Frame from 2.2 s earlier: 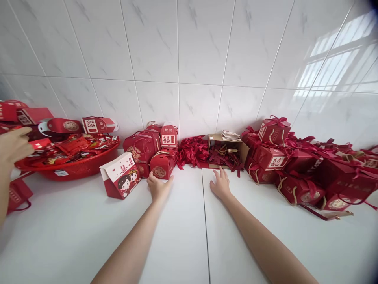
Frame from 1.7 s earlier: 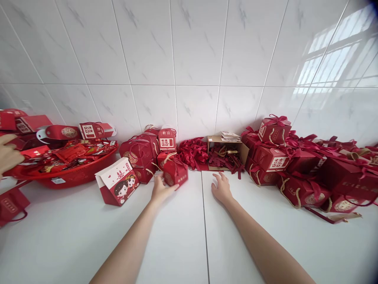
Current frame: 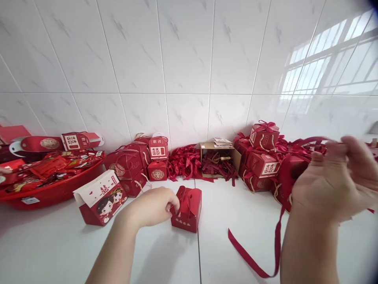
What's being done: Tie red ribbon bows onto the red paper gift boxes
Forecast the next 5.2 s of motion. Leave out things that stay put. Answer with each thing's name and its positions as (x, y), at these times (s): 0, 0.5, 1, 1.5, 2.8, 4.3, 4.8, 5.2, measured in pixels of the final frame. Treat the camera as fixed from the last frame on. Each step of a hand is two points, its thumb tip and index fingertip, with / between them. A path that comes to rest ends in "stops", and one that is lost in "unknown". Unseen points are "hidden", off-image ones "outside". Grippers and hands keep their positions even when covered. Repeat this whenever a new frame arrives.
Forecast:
red gift box with red cord handle: (187, 210) (186, 211) (184, 212) (185, 214) (202, 219) (207, 222) stops
red satin ribbon: hidden (237, 212) (223, 218) (219, 217) (212, 208) hidden (202, 195) (202, 193)
left hand: (169, 209)/(174, 212) (173, 198)/(175, 193) (189, 197)/(192, 194) (191, 193)/(194, 193) (187, 199)/(190, 187) unknown

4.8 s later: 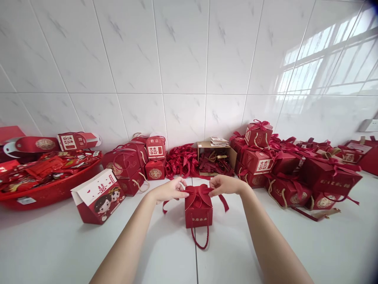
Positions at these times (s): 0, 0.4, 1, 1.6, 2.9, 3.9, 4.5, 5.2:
red satin ribbon: (198, 192) (198, 189) (199, 189) (202, 196) (194, 202) (192, 172) (197, 169) (194, 213)
left hand: (191, 194)/(186, 189) (182, 182)/(174, 189) (176, 191)/(165, 194) (168, 161)/(175, 163) (159, 152)/(157, 153) (195, 173)/(189, 177) (183, 168)/(185, 154) (164, 216)/(163, 216)
right hand: (210, 198)/(220, 191) (217, 182)/(227, 185) (226, 189)/(239, 190) (225, 155)/(219, 161) (232, 152)/(238, 153) (198, 174)/(192, 170) (213, 169)/(203, 165) (226, 197)/(225, 197)

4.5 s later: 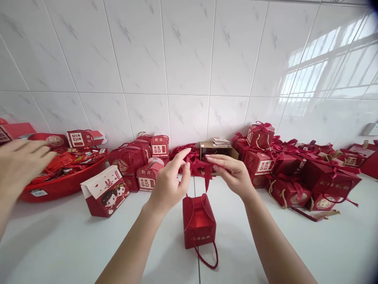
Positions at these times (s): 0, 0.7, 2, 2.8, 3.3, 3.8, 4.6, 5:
red satin ribbon: (201, 167) (196, 209) (198, 210) (199, 210) (211, 201) (204, 201) (198, 210) (207, 201)
left hand: (188, 166)/(190, 153) (168, 211)/(167, 211) (188, 209)/(174, 220) (185, 200)/(180, 203) (207, 206)/(206, 210) (198, 199)/(193, 212) (199, 200)/(193, 216) (214, 186)/(215, 179)
right hand: (216, 167)/(207, 164) (227, 195)/(226, 196) (211, 204)/(222, 215) (217, 220)/(224, 219) (220, 202)/(219, 208) (204, 205)/(199, 202) (204, 208)/(201, 211) (205, 207)/(208, 223)

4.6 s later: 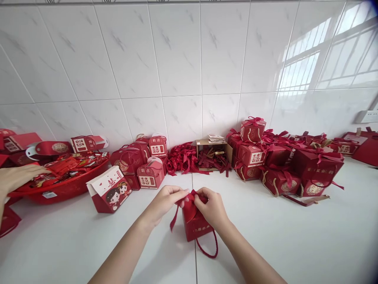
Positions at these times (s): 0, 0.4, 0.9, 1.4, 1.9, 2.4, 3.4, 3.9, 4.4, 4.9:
red gift box with red cord handle: (197, 219) (197, 219) (197, 219) (197, 219) (197, 219) (186, 221) (183, 225) (187, 221) (190, 221) (190, 223)
red satin ribbon: (190, 198) (198, 190) (195, 195) (193, 198) (194, 195) (192, 203) (188, 209) (188, 209) (188, 215) (187, 216)
left hand: (190, 189)/(185, 203) (202, 175)/(204, 170) (193, 199)/(194, 200) (189, 200)/(191, 202) (190, 194)/(189, 197) (186, 201)/(187, 203) (186, 207)/(182, 209) (184, 207)/(187, 205) (182, 206)/(181, 208) (186, 204)/(186, 207)
right hand: (197, 197)/(195, 200) (196, 196)/(200, 209) (198, 195)/(199, 194) (197, 199)/(193, 200) (197, 194)/(192, 203) (204, 203)/(196, 189) (190, 206)/(188, 197) (200, 202)/(186, 210) (202, 207)/(185, 221) (203, 205)/(185, 219)

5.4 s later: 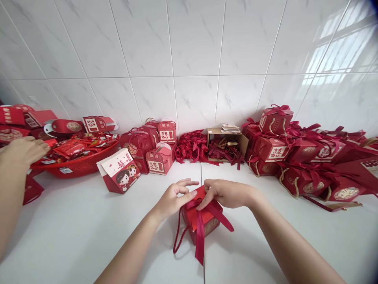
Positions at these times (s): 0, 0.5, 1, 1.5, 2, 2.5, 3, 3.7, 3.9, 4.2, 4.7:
left hand: (197, 194)/(193, 206) (201, 193)/(188, 198) (202, 192)/(190, 199) (204, 195)/(186, 199) (201, 193)/(189, 197) (200, 190)/(195, 202) (196, 189)/(190, 202) (204, 197)/(204, 200) (204, 199)/(202, 201) stops
right hand: (216, 197)/(197, 212) (211, 194)/(203, 193) (208, 194)/(207, 196) (209, 189)/(211, 191) (211, 192)/(210, 189) (205, 200)/(202, 195) (202, 203)/(201, 202) (212, 193)/(212, 196) (212, 192)/(212, 195) (213, 192)/(213, 194) (209, 187)/(208, 191)

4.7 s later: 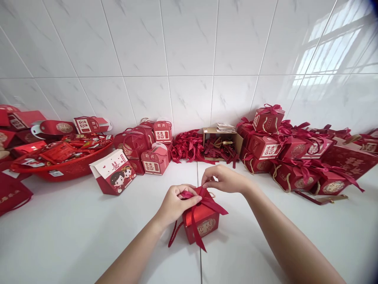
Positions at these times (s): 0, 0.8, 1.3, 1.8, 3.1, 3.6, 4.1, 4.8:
red gift box with red cord handle: (200, 217) (200, 217) (199, 218) (232, 169) hidden (260, 113) (265, 111) (265, 111)
red satin ribbon: (200, 198) (194, 201) (194, 202) (238, 155) hidden hidden hidden (268, 94)
red gift box with bow and gold cord handle: (268, 120) (268, 120) (268, 120) (268, 120) (268, 120) (248, 116) (248, 112) (248, 112)
red gift box with bow and gold cord handle: (303, 148) (303, 148) (303, 148) (303, 148) (278, 121) (270, 163) (257, 178) (255, 174)
left hand: (203, 197)/(199, 199) (188, 180)/(189, 196) (182, 177)/(187, 181) (178, 173)/(181, 175) unknown
right hand: (205, 186)/(204, 189) (196, 207)/(195, 201) (199, 207)/(197, 204) (241, 155)/(241, 154) (253, 105)/(260, 99) (241, 110)/(249, 103) (242, 102)/(257, 94) (258, 171)/(250, 152)

